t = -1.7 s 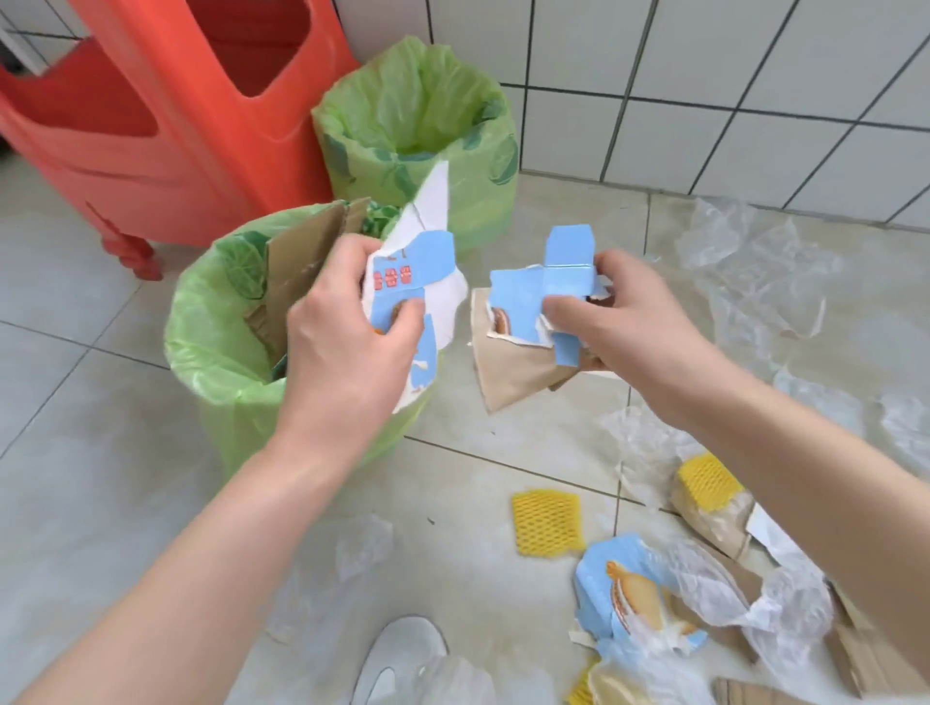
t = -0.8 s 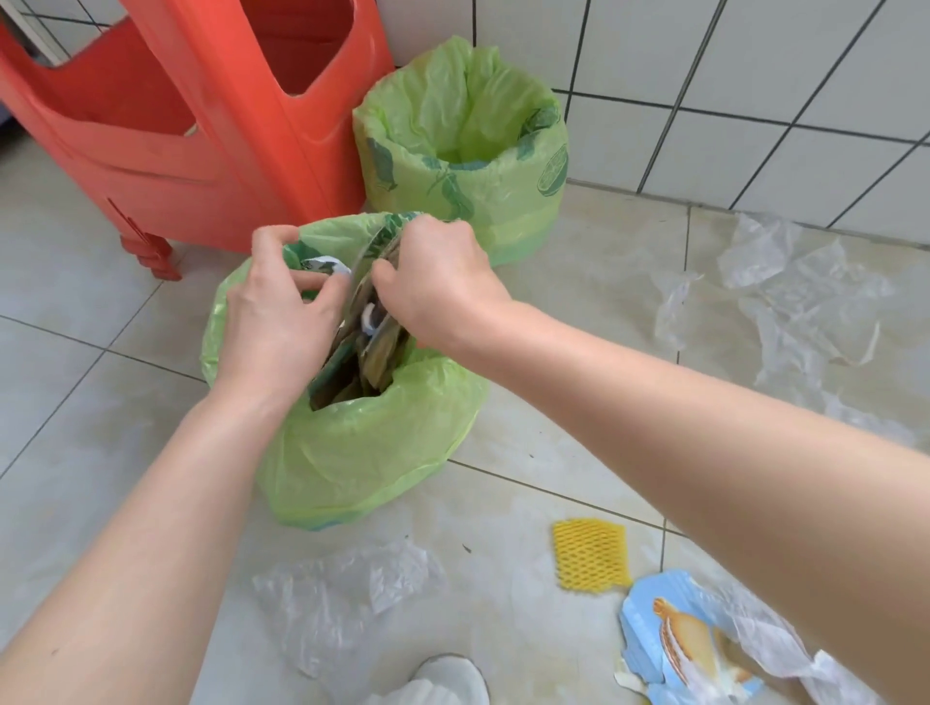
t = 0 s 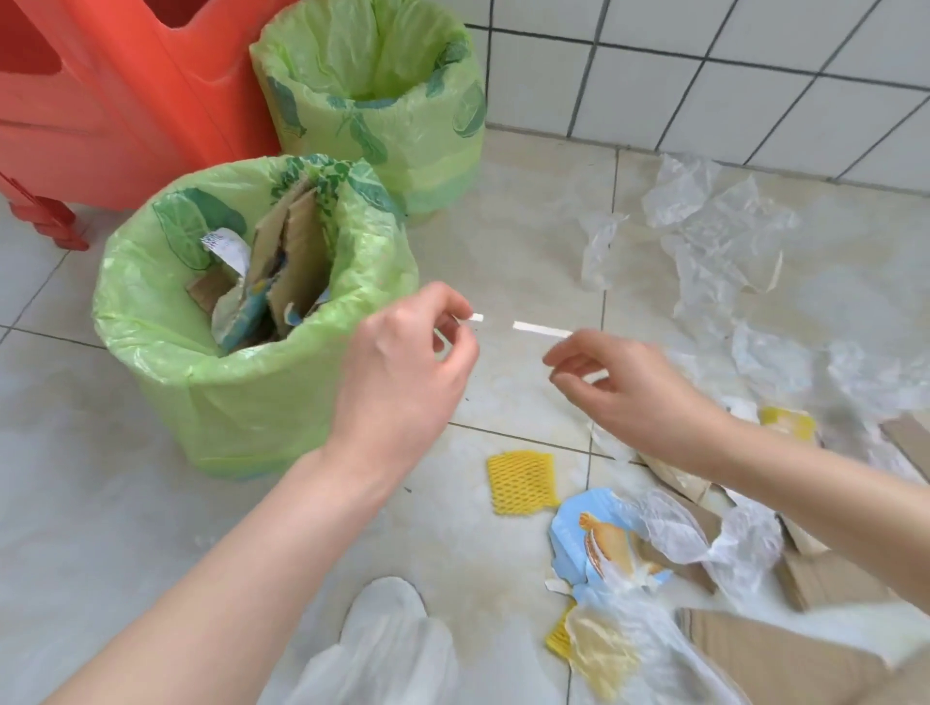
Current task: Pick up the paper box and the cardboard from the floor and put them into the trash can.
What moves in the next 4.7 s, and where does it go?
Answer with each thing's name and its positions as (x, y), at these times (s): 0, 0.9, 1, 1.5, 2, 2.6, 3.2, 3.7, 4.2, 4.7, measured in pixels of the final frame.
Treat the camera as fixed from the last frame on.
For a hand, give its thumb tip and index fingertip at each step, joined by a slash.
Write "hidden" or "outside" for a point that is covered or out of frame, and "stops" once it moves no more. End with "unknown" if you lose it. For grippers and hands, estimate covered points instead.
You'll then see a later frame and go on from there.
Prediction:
blue paper box with biscuit picture: (600, 542) (600, 542) (600, 542) (600, 542) (615, 552) (597, 536) (642, 456) (655, 549) (618, 459) (626, 452)
small ribbed cardboard piece: (683, 538) (683, 538) (683, 538) (683, 538) (667, 528) (693, 537) (747, 483) (710, 463) (711, 468) (722, 515)
white paper box scrap: (761, 447) (761, 447) (761, 447) (761, 447) (761, 447) (761, 447) (761, 447) (761, 447) (743, 427) (711, 497)
clear plastic film: (712, 538) (770, 540) (760, 529) (531, 389) (504, 407) stops
left hand: (463, 321)/(469, 314) (712, 581)/(739, 577) (723, 583)/(751, 566) (555, 450)/(556, 405) (603, 554)/(637, 483) (582, 527)/(568, 514) (631, 450)/(627, 444) (629, 538)/(634, 527) (600, 472)/(602, 452) (606, 464)/(611, 428)
right hand: (561, 375)/(544, 364) (798, 616)/(781, 600) (809, 613)/(794, 585) (740, 619)/(728, 559) (709, 541)/(678, 475) (709, 549)/(720, 523) (779, 495)/(776, 490) (752, 464)/(715, 443) (743, 472)/(711, 454) (722, 478)/(684, 463)

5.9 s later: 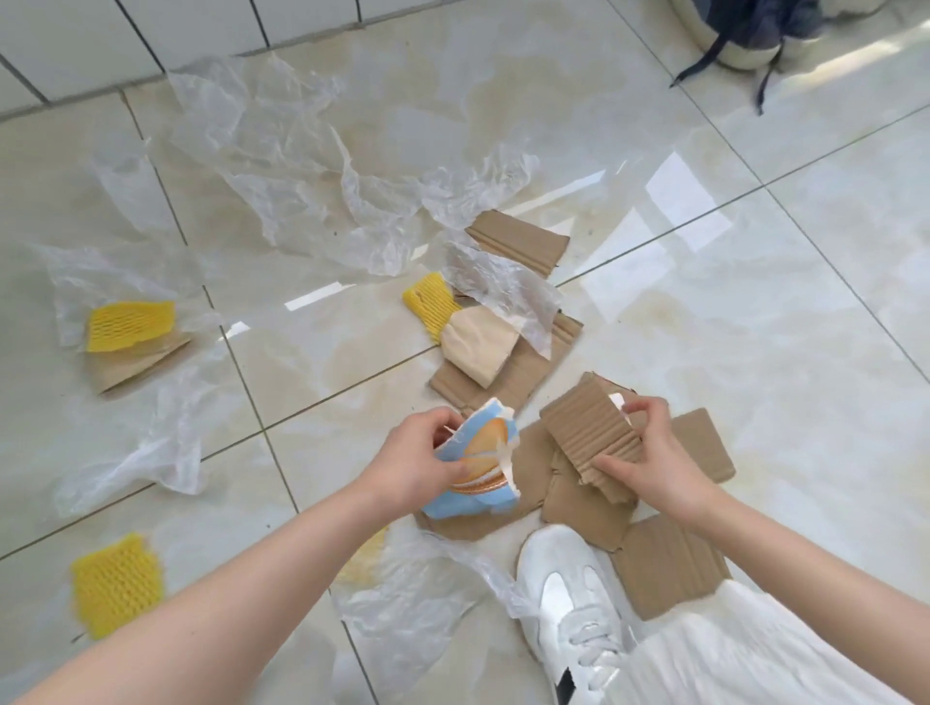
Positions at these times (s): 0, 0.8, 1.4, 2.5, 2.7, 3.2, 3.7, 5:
blue paper box with biscuit picture: (480, 462) (504, 504) (491, 507) (501, 463) (488, 443) (310, 431) outside hidden
small ribbed cardboard piece: (591, 429) (566, 441) (548, 432) (573, 413) (564, 396) (432, 332) (199, 253) outside
white paper box scrap: (618, 403) (597, 416) (581, 408) (611, 392) (578, 372) (478, 312) (238, 226) outside
long cardboard piece: (520, 477) (520, 477) (473, 586) (471, 535) (457, 515) (329, 493) outside hidden
taped cardboard piece: (584, 501) (584, 501) (548, 479) (564, 361) (557, 340) (363, 310) (2, 273) outside
left hand: (472, 469)/(471, 443) (502, 506)/(485, 439) (492, 509)/(455, 459) (484, 470)/(476, 436) (480, 451)/(464, 414) (308, 426)/(267, 395) outside unknown
right hand: (595, 459)/(622, 412) (570, 467)/(613, 437) (557, 457)/(586, 437) (558, 447)/(603, 407) (547, 431)/(570, 399) (428, 355)/(431, 343) (189, 295)/(176, 278) outside

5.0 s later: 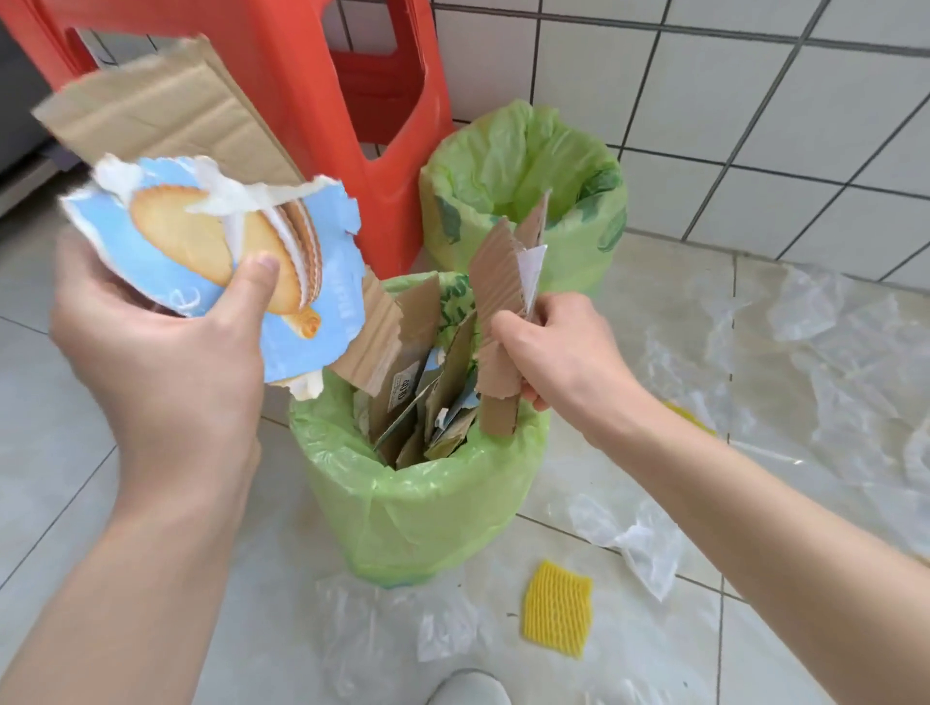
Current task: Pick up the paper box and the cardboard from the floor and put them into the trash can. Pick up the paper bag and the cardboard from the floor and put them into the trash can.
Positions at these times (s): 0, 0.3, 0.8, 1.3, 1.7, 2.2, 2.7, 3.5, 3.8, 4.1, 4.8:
blue paper box with biscuit picture: (225, 262) (305, 297) (389, 345) (435, 377) (432, 391) (427, 398) (422, 405) hidden hidden hidden hidden
small ribbed cardboard piece: (498, 305) (469, 318) (441, 371) (457, 386) (463, 389) (456, 390) (448, 391) hidden hidden hidden hidden
white paper box scrap: (530, 273) (503, 294) hidden hidden hidden hidden hidden hidden hidden hidden hidden
long cardboard piece: (203, 160) (306, 217) (416, 300) (454, 353) (447, 352) (444, 334) (444, 334) hidden hidden hidden hidden
taped cardboard piece: (532, 233) (521, 253) (484, 321) (492, 332) (484, 378) (513, 352) (513, 352) hidden hidden hidden hidden
folded brown paper bag: (655, 449) (655, 449) (655, 449) (655, 449) (655, 449) (655, 449) (655, 449) (655, 449) (655, 449) (686, 471) (674, 477)
yellow foam net sponge: (689, 417) (689, 417) (689, 417) (689, 417) (689, 417) (689, 417) (689, 417) (729, 415) (775, 431) (832, 467) (832, 467)
left hand: (245, 233)/(183, 218) (323, 289)/(272, 267) (394, 361)/(377, 354) (412, 410)/(415, 395) (443, 404)/(419, 409) (578, 394)/(583, 378) (686, 562)/(690, 553) (704, 460)/(710, 420) (724, 487)/(748, 431) (716, 472)/(699, 423) (686, 487)/(683, 435)
right hand: (504, 326)/(503, 346) (471, 350)/(460, 365) (465, 352)/(467, 374) (490, 332)/(495, 352) (499, 360)/(497, 318) (671, 396)/(650, 402) (891, 625)/(869, 622) outside outside outside outside

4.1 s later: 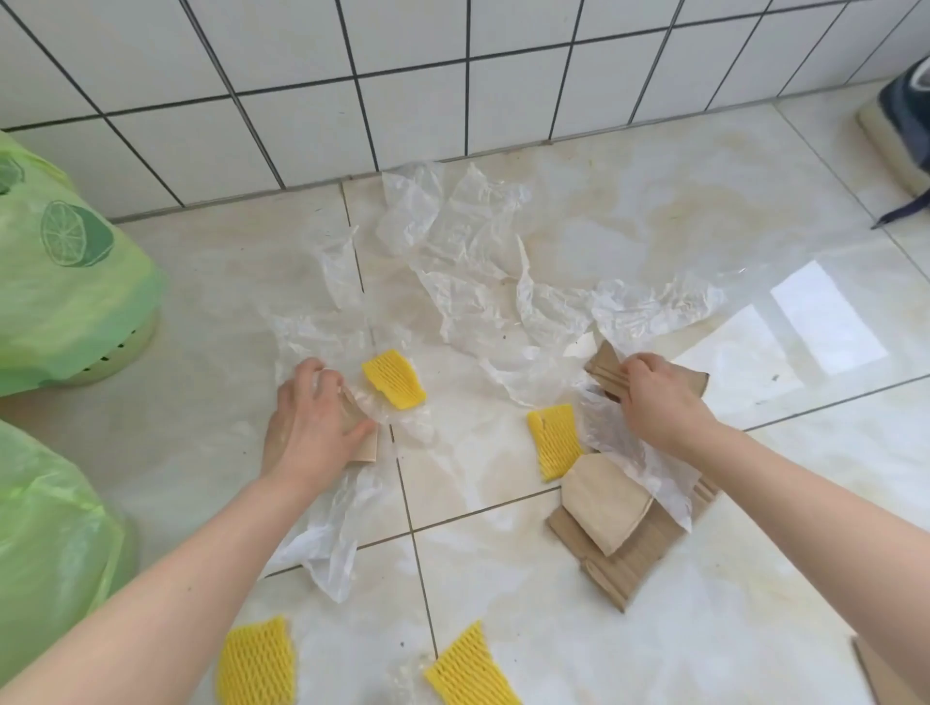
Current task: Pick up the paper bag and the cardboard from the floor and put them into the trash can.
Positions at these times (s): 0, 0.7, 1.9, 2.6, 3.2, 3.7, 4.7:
folded brown paper bag: (353, 432) (355, 440) (597, 499) (575, 460) (613, 510) (609, 523) (587, 476)
folded brown paper bag: (604, 500) (604, 500) (604, 500) (604, 500) hidden hidden (680, 482)
cardboard piece with barcode label: (639, 375) (626, 382) (702, 517) (688, 516) (700, 515) (696, 521) (812, 606)
large creased cardboard piece: (628, 545) (628, 545) (628, 545) (628, 545) (628, 545) (649, 585) (746, 634)
crumpled clear plastic film: (642, 451) (642, 451) (537, 395) (497, 355) stops
left hand: (368, 422)/(335, 382) (354, 450)/(338, 398) (616, 480)/(612, 465) (576, 438)/(558, 438) (615, 514)/(605, 484) (612, 521)/(602, 499) (583, 485)/(583, 447)
right hand: (631, 391)/(630, 371) (615, 385)/(617, 374) (702, 449)/(697, 481) (649, 480)/(665, 475) (685, 474)/(717, 479) (672, 481)/(696, 482) (773, 553)/(762, 532)

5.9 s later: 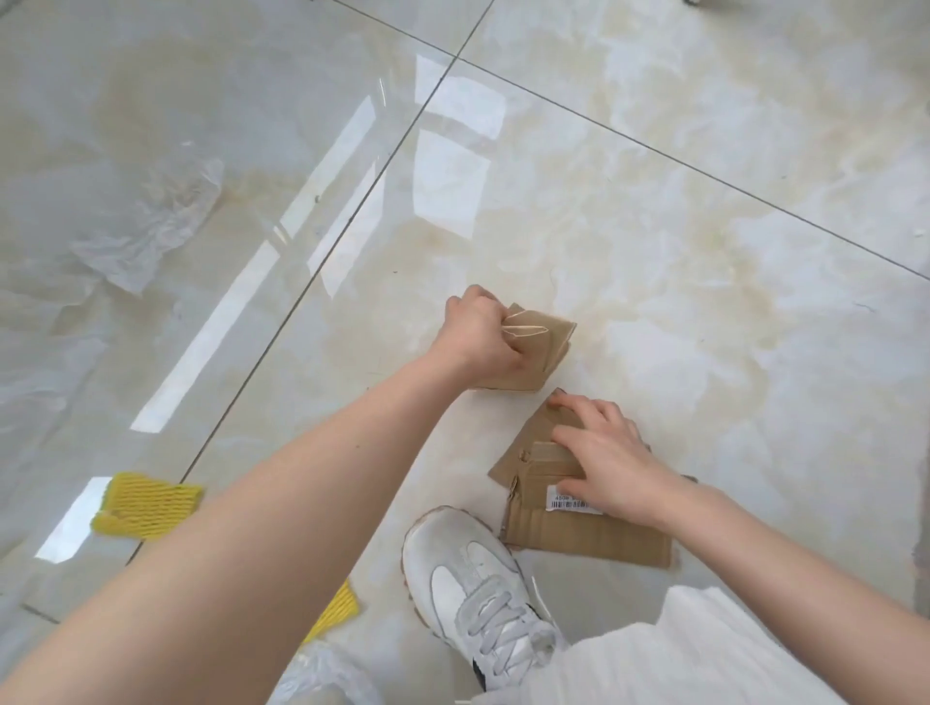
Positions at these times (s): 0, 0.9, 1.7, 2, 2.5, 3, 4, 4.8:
folded brown paper bag: (523, 352) (482, 344) (8, 508) outside outside hidden hidden outside
folded brown paper bag: (552, 342) (509, 309) outside outside outside hidden hidden outside
cardboard piece with barcode label: (570, 480) (558, 428) (237, 442) (99, 539) outside hidden hidden hidden
large creased cardboard piece: (589, 526) (560, 471) (198, 528) (75, 650) outside hidden hidden outside
square cardboard piece: (526, 443) (484, 437) hidden hidden hidden hidden hidden hidden
left hand: (519, 347)/(516, 348) (509, 349)/(491, 325) outside outside outside unknown
right hand: (555, 487)/(554, 454) (531, 431)/(550, 404) (174, 456)/(201, 417) (22, 567)/(52, 526) outside unknown

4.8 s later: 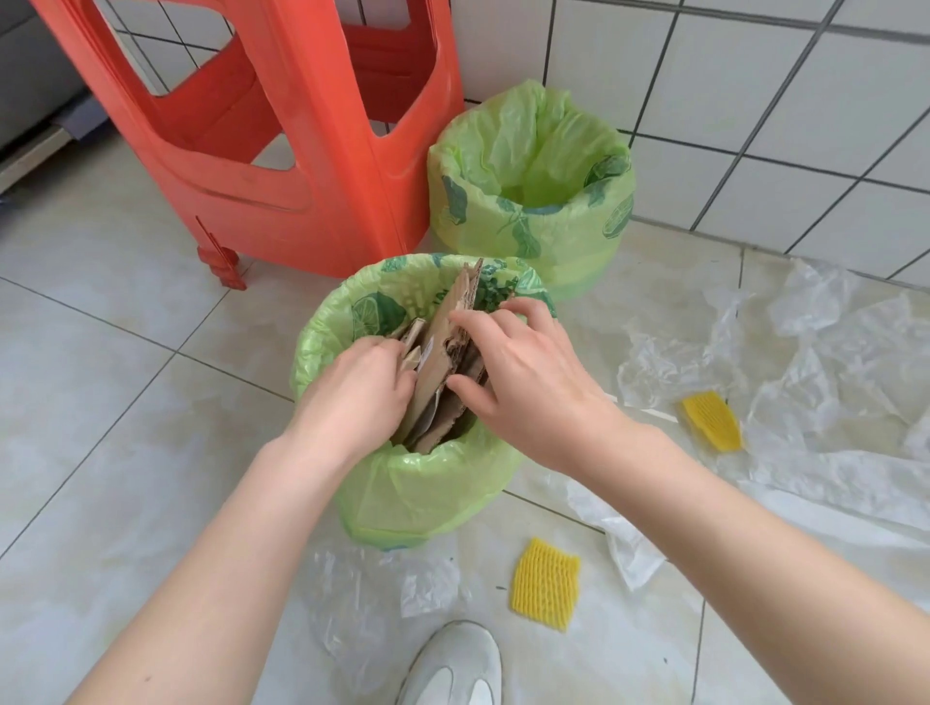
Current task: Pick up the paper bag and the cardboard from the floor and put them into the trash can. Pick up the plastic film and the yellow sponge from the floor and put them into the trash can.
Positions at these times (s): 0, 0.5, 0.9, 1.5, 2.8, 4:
folded brown paper bag: (411, 352) (394, 382) (394, 382) (394, 382) hidden hidden
yellow foam net sponge: (545, 583) (545, 583) (545, 583) (536, 580) outside outside
clear plastic film: (385, 596) (385, 596) (385, 596) (444, 581) hidden (833, 644)
clear plastic film: (618, 531) (618, 531) (618, 531) (618, 531) (632, 504) (781, 608)
left hand: (407, 361)/(403, 362) (475, 522)/(486, 516) (408, 592)/(419, 572) (426, 565)/(422, 576) (633, 582)/(659, 514) (805, 633)/(765, 607)
right hand: (449, 370)/(459, 309) (580, 469)/(567, 432) (576, 595)/(552, 535) (571, 626)/(532, 578) outside outside

